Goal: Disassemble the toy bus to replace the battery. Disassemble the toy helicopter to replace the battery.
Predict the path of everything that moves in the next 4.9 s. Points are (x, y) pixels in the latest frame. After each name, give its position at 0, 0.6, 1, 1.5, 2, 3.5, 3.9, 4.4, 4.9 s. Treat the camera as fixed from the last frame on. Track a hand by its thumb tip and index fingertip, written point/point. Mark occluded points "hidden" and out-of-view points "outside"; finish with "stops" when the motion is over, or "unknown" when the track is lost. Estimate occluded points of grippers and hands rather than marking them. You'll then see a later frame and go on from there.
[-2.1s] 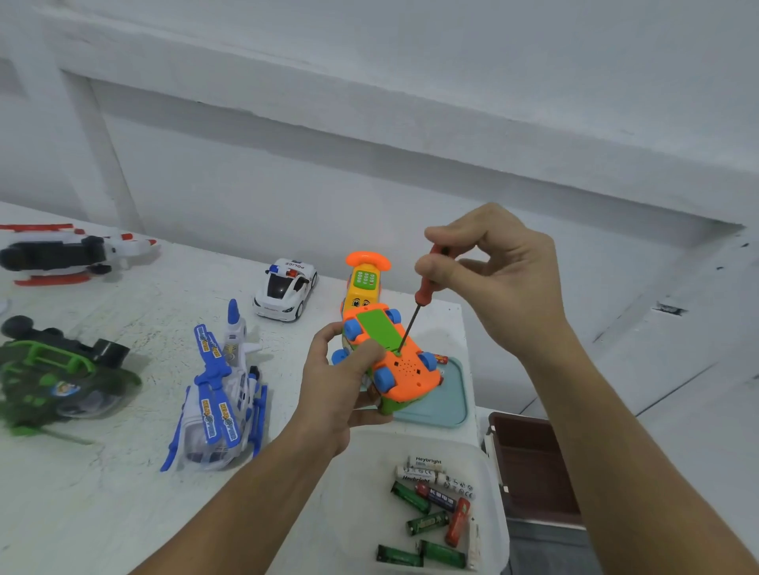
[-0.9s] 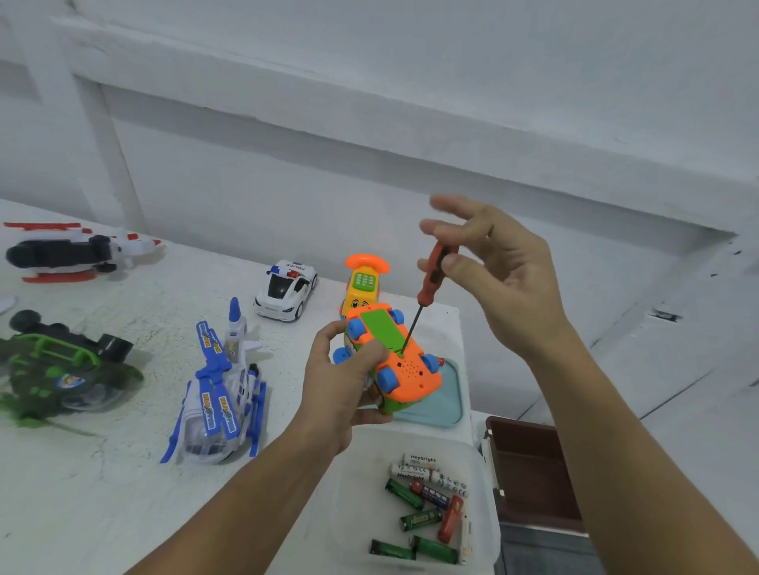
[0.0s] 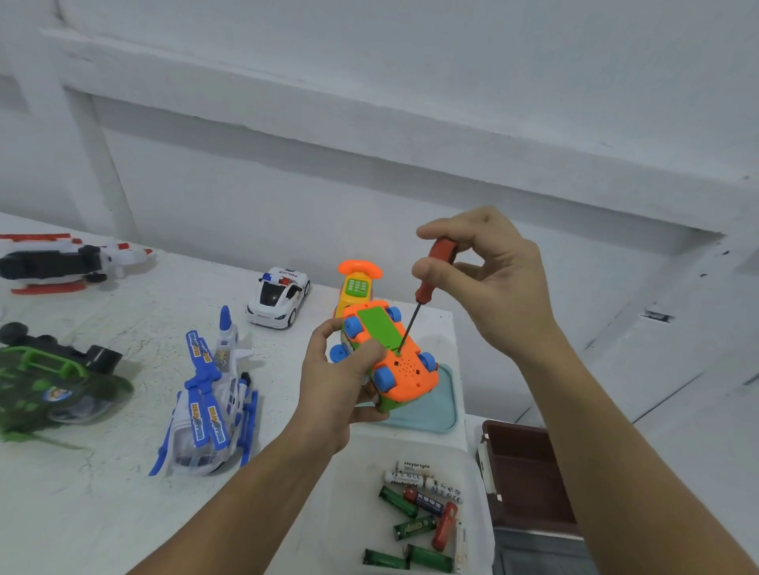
green and orange toy bus: (389, 353) (391, 355) (390, 354) (401, 357) (376, 351) (360, 300) (278, 240) (189, 241) (193, 273)
red-handled screwdriver: (426, 289) (433, 290) (437, 292) (446, 290) (449, 293) hidden hidden (420, 353) (420, 353)
left hand: (381, 350)/(356, 316) (385, 353)/(362, 319) (385, 349)/(358, 317) (398, 354)/(373, 322) (378, 352)/(352, 318) (341, 294)/(327, 247) (251, 224)/(225, 197) (166, 216)/(169, 192) (183, 252)/(194, 229)
right hand: (420, 260)/(424, 230) (450, 265)/(460, 244) (449, 276)/(469, 255) (444, 288)/(462, 244) (445, 293)/(454, 275) (368, 313)/(381, 283) (299, 256)/(295, 231) (186, 232)/(181, 230) (192, 267)/(175, 267)

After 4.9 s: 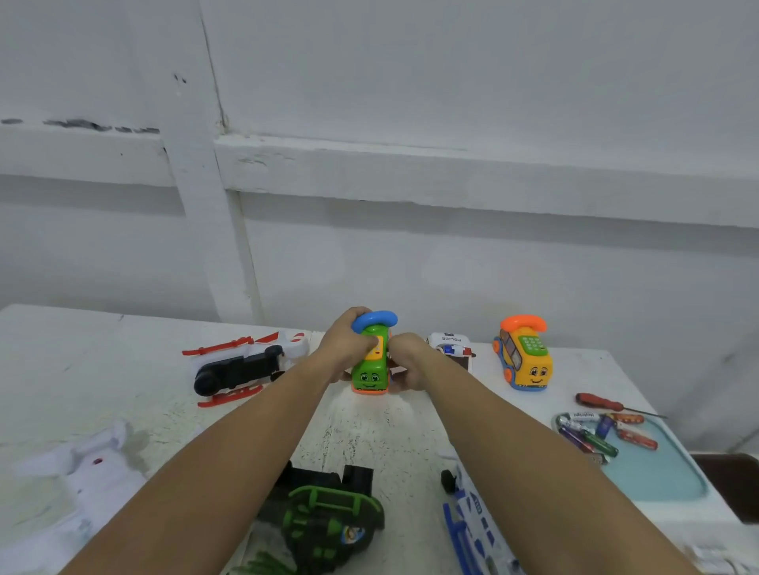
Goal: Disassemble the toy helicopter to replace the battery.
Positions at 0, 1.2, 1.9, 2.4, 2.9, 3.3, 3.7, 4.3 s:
red-handled screwdriver: (611, 405) (611, 405) (611, 405) (611, 405) (611, 405) (611, 405) (611, 405) (596, 385)
dark green toy helicopter: (323, 517) (328, 518) (331, 469) (459, 357) (643, 330) (665, 357) (637, 380) (651, 407)
left hand: (373, 339)/(373, 312) (313, 489)/(289, 480) (314, 484)/(302, 445) (435, 372)/(425, 309) (645, 323)/(632, 287) (681, 366)/(644, 312) (652, 384)/(621, 338) (669, 415)/(641, 370)
right hand: (385, 353)/(375, 358) (311, 465)/(322, 474) (326, 427)/(346, 440) (481, 331)/(475, 334) (673, 319)/(671, 306) (702, 349)/(696, 338) (636, 349)/(624, 352) (609, 384)/(611, 386)

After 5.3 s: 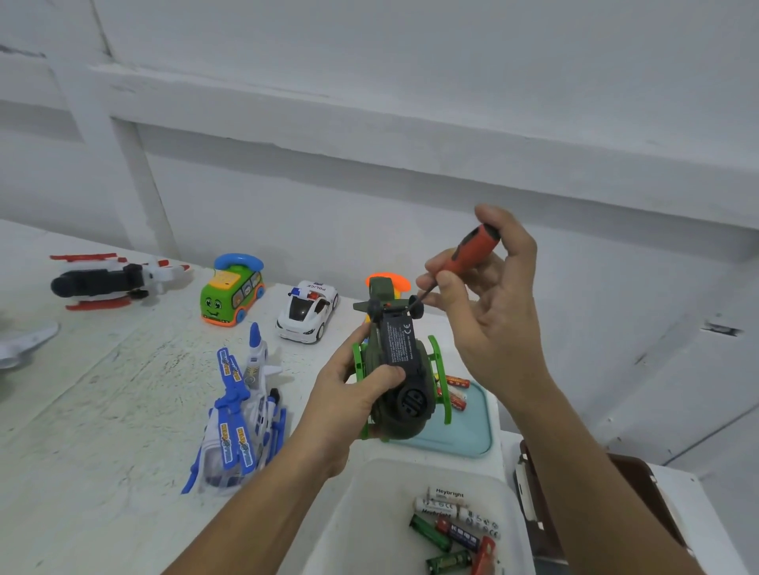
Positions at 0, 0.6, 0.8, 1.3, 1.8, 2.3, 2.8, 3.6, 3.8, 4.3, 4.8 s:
red-handled screwdriver: (460, 260) (444, 266) (443, 259) (455, 272) (462, 269) (458, 269) (484, 263) (475, 259) (479, 246) (488, 310) (491, 347)
dark green toy helicopter: (397, 365) (399, 372) (402, 374) (405, 384) (411, 387) (409, 385) (402, 382) (411, 379) (411, 388) (389, 395) (366, 428)
white AA battery: hidden hidden hidden hidden hidden hidden hidden hidden hidden (389, 378) (367, 416)
red AA battery with white lettering: hidden hidden hidden hidden hidden hidden hidden hidden hidden (403, 374) (387, 411)
left hand: (401, 369)/(380, 317) (402, 372)/(381, 320) (406, 378)/(383, 323) (407, 389)/(385, 333) (414, 392)/(392, 334) (410, 391)/(388, 333) (405, 387)/(383, 321) (407, 394)/(389, 319) (408, 403)/(392, 330) (384, 403)/(374, 339) (364, 446)/(359, 363)
right hand: (445, 276)/(475, 210) (427, 279)/(437, 233) (430, 264)/(438, 214) (465, 273)/(460, 206) (446, 280)/(449, 229) (434, 285)/(447, 218) (448, 300)/(510, 209) (454, 291)/(474, 212) (450, 290)/(481, 180) (456, 361)/(496, 236) (433, 366)/(525, 299)

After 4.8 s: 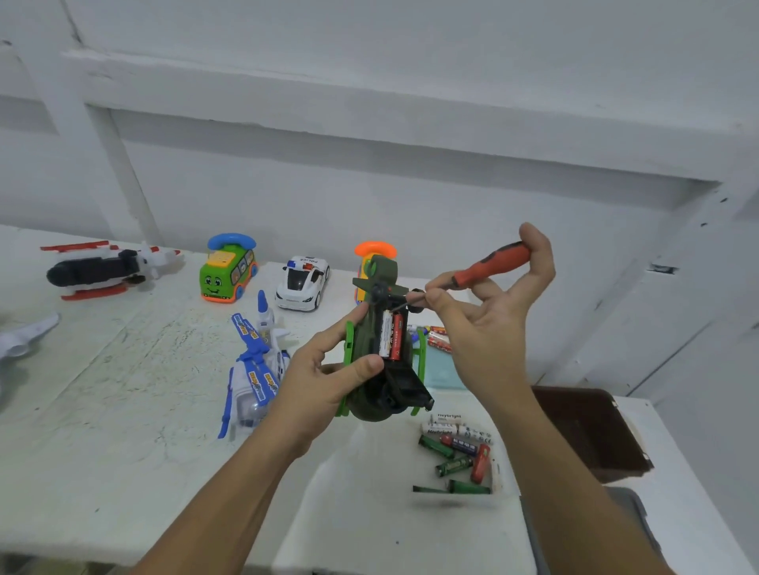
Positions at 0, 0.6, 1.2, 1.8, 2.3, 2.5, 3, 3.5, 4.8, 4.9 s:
red-handled screwdriver: (478, 272) (495, 313) (521, 393) (486, 404) (488, 421) (513, 421) (464, 400) (526, 373) (539, 367) (538, 373)
dark green toy helicopter: (382, 351) (377, 386) (383, 393) (383, 385) (385, 379) (385, 384) (396, 391) (393, 386) (400, 392) (399, 391)
white AA battery: (385, 333) (396, 368) (406, 419) (417, 472) stops
red AA battery with white lettering: (397, 336) (407, 370) (409, 381) (407, 363) (410, 360) (410, 376) hidden hidden hidden hidden
white AA battery: hidden hidden hidden (395, 361) (396, 358) hidden hidden hidden (421, 393) (421, 400)
left hand: (383, 362)/(369, 302) (383, 401)/(376, 331) (400, 403)/(390, 339) (390, 388)/(375, 332) (393, 383)/(374, 327) (407, 399)/(383, 334) (416, 416)/(406, 349) (400, 403)/(394, 338) (407, 413)/(402, 349) (407, 415)/(403, 349)
right hand: (433, 293)/(503, 224) (452, 330)/(520, 262) (495, 405)/(539, 338) (456, 402)/(519, 389) (457, 408)/(528, 415) (482, 408)/(550, 407) (442, 403)/(473, 376) (491, 361)/(569, 339) (501, 368)/(562, 329) (498, 379)/(558, 335)

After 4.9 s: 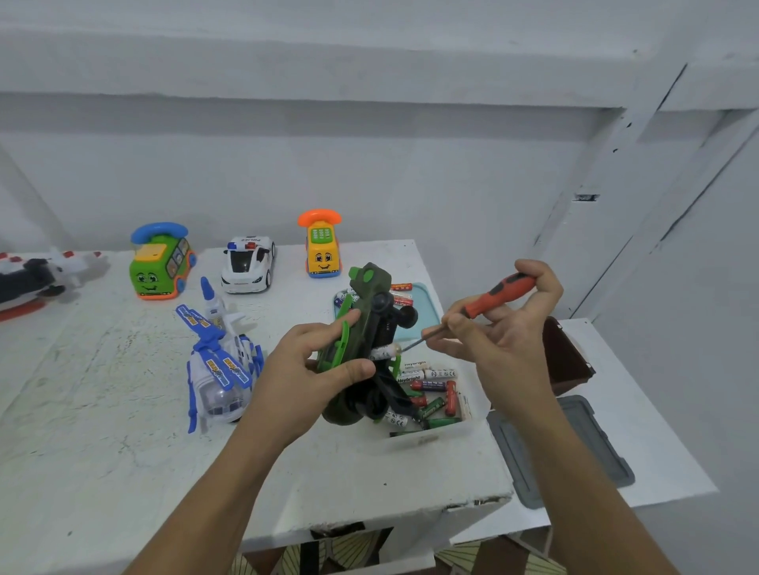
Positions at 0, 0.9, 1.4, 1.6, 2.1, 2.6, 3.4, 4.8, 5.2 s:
red-handled screwdriver: (485, 302) (434, 286) (425, 281) (422, 282) (448, 277) (399, 234) (375, 259) stops
dark green toy helicopter: (362, 346) (359, 343) (361, 341) (359, 340) (353, 336) (339, 293) (335, 269) (345, 285) (340, 283)
white AA battery: (385, 352) (383, 359) (387, 357) (400, 360) (391, 397) stops
silver AA battery: hidden hidden hidden hidden hidden hidden hidden (348, 256) (341, 274)
left hand: (372, 366)/(359, 306) (370, 356)/(357, 301) (367, 355)/(356, 300) (368, 352)/(355, 299) (350, 339)/(341, 295) (333, 297)/(317, 263) (340, 272)/(307, 253) (344, 297)/(319, 263) (342, 297)/(315, 262)
right hand: (451, 316)/(497, 264) (402, 302)/(445, 254) (394, 301)/(428, 248) (394, 305)/(421, 246) (423, 293)/(448, 248) (407, 251)/(385, 213) (390, 256)/(382, 252) (350, 248)/(348, 241) (339, 261)/(333, 254)

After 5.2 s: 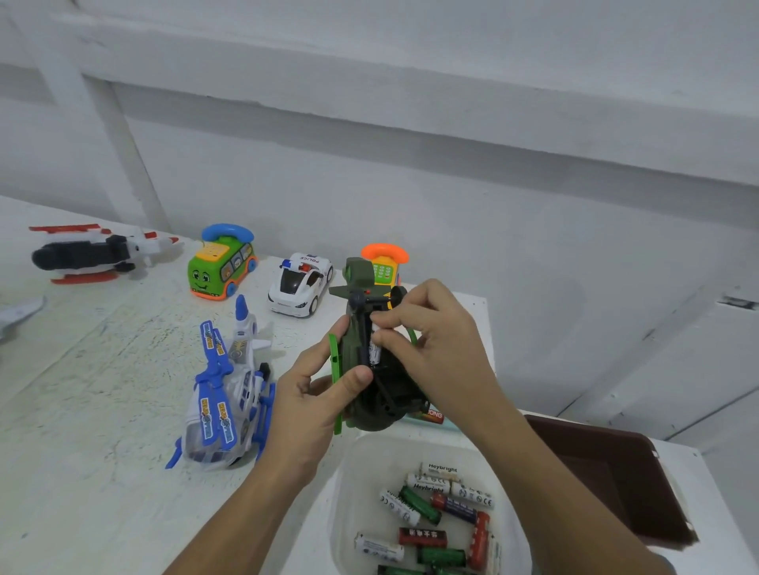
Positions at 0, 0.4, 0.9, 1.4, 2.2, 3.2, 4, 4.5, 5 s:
dark green toy helicopter: (371, 356) (380, 360) (380, 358) (363, 352) (372, 356) (384, 355) (382, 350) (388, 349) (389, 350)
silver AA battery: (376, 344) (383, 346) (383, 346) (361, 332) (373, 340) hidden hidden hidden hidden
orange-red AA battery: (431, 415) (431, 415) (431, 415) (431, 415) (395, 314) (384, 331) (379, 327) (386, 330) (392, 332)
orange-red AA battery: hidden hidden hidden hidden hidden hidden (448, 354) (420, 325) (404, 329)
left hand: (367, 375)/(351, 320) (378, 379)/(366, 323) (380, 374)/(360, 314) (355, 364)/(342, 311) (368, 371)/(353, 318) (371, 355)/(367, 315) (367, 348)/(362, 309) (374, 350)/(366, 309) (380, 354)/(371, 309)
right hand: (378, 327)/(373, 316) (378, 333)/(384, 327) (376, 326)/(385, 297) (424, 367)/(417, 364) (396, 313)/(405, 297) (396, 330)/(403, 318) (465, 354)/(451, 350) (425, 336)/(417, 325) (399, 346)/(417, 333)

